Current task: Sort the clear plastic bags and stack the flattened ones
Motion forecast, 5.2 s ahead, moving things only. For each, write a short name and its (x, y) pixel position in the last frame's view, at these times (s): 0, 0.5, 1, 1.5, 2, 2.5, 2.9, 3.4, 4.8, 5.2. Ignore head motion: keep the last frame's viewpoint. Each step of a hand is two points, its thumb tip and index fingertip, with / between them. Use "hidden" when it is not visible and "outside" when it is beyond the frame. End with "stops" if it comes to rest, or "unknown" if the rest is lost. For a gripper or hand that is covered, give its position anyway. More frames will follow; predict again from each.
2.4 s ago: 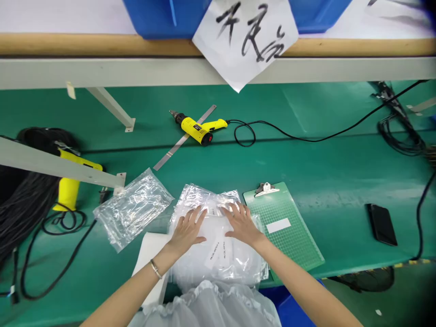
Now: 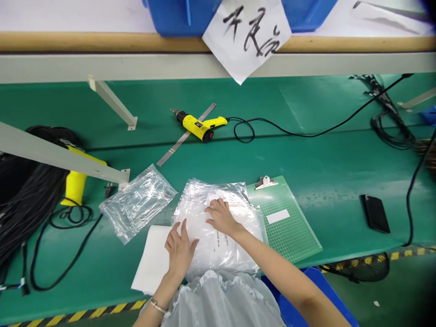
stack of labeled clear plastic bags: (219, 240) (214, 242) (212, 242) (211, 251) (207, 249) (206, 247) (214, 247) (203, 265) (220, 246) (224, 241)
left hand: (192, 236)/(185, 221) (192, 242)/(191, 246) (192, 230)/(173, 210) (197, 245)/(201, 235) (205, 220)/(204, 213) (196, 204)/(194, 208) (184, 233)/(187, 233) (185, 255)/(180, 236) (199, 241)/(191, 229) (206, 237)/(200, 223)
right hand: (206, 221)/(205, 211) (202, 218)/(199, 213) (203, 224)/(204, 214) (212, 241)/(212, 230) (228, 228)/(225, 222) (225, 223)/(225, 217) (230, 225)/(224, 194) (225, 255)/(215, 246) (242, 245)/(248, 231) (245, 245)/(250, 230)

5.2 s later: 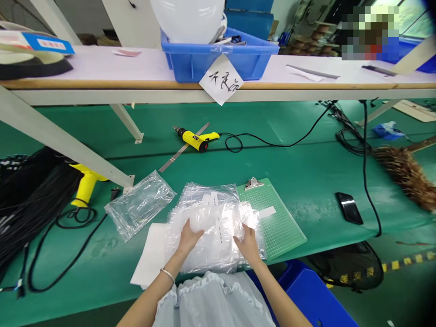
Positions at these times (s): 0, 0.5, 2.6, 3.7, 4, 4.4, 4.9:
stack of labeled clear plastic bags: (218, 232) (227, 230) (274, 205) (276, 208) (268, 209) (264, 213) (267, 207)
left hand: (203, 229)/(197, 218) (211, 239)/(211, 230) (250, 190)/(248, 181) unknown
right hand: (237, 236)/(242, 224) (251, 223)/(265, 211) (287, 221)/(292, 207) (296, 220)/(294, 221) (293, 210)/(285, 209) (292, 209)/(304, 204) (265, 193)/(265, 193)

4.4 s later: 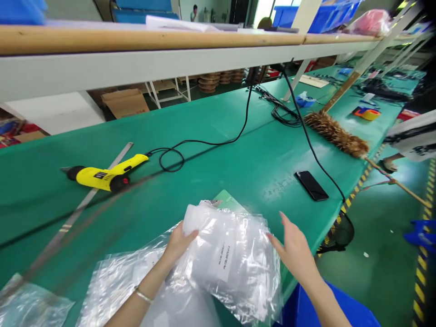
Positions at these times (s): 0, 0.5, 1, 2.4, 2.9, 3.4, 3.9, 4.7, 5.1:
stack of labeled clear plastic bags: (230, 256) (227, 253) (194, 252) outside outside outside outside outside outside
left hand: (199, 229)/(194, 222) (193, 244)/(191, 237) (182, 260)/(171, 240) outside outside unknown
right hand: (261, 233)/(271, 215) (218, 231)/(219, 231) (193, 261)/(186, 236) outside outside outside outside outside outside

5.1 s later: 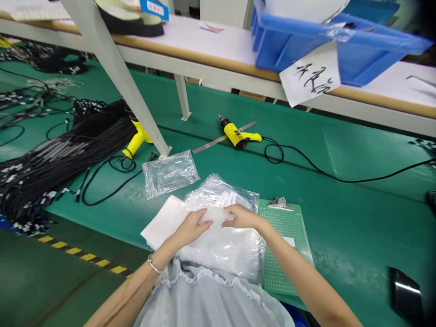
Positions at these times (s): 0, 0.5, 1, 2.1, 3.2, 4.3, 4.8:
small bundle of flat clear plastic bags: hidden (204, 212) (219, 188) (240, 152) (210, 228) (198, 226) (192, 235)
left hand: (211, 220)/(211, 217) (215, 206)/(216, 193) (215, 166)/(208, 162) (224, 148)/(222, 149) (186, 222)/(183, 221) (175, 229)/(176, 229) (174, 227)/(176, 227)
right hand: (221, 227)/(224, 223) (239, 199)/(239, 202) (247, 191)/(243, 189) (266, 154)/(264, 152) (238, 216)/(239, 225) (207, 210)/(211, 210) (217, 227)/(219, 234)

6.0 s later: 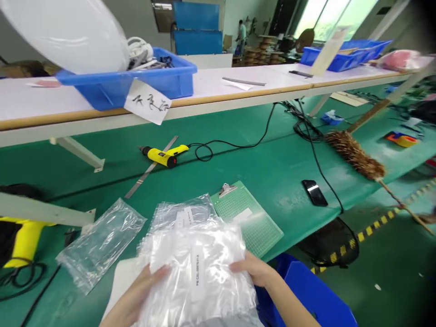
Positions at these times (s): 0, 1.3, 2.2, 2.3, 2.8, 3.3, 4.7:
stack of labeled clear plastic bags: outside outside outside outside outside outside (142, 285)
small bundle of flat clear plastic bags: (198, 271) (109, 247) (110, 255) (109, 253) (94, 261) stops
left hand: (169, 265)/(170, 258) (62, 276)/(61, 271) (72, 293)/(64, 298) (71, 293)/(44, 308) (143, 280)/(138, 278) (164, 278)/(144, 275) (168, 272)/(167, 264)
right hand: (232, 272)/(224, 253) (112, 227)/(106, 222) (116, 221)/(116, 216) (124, 216)/(126, 211) (202, 240)/(201, 232) (202, 256)/(205, 236) (182, 253)/(177, 242)

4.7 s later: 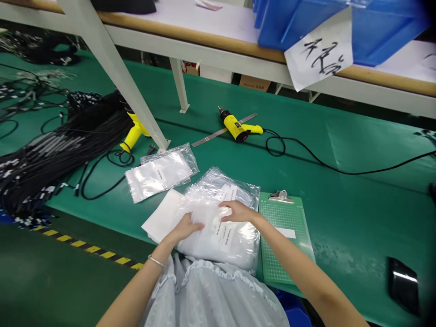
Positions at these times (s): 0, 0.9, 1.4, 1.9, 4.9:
left hand: (205, 223)/(205, 216) (205, 235)/(206, 233) (205, 231)/(200, 223) (196, 227)/(197, 223) unknown
right hand: (220, 218)/(218, 206) (208, 212)/(209, 212) (209, 217)/(210, 217) (209, 213)/(210, 214) unknown

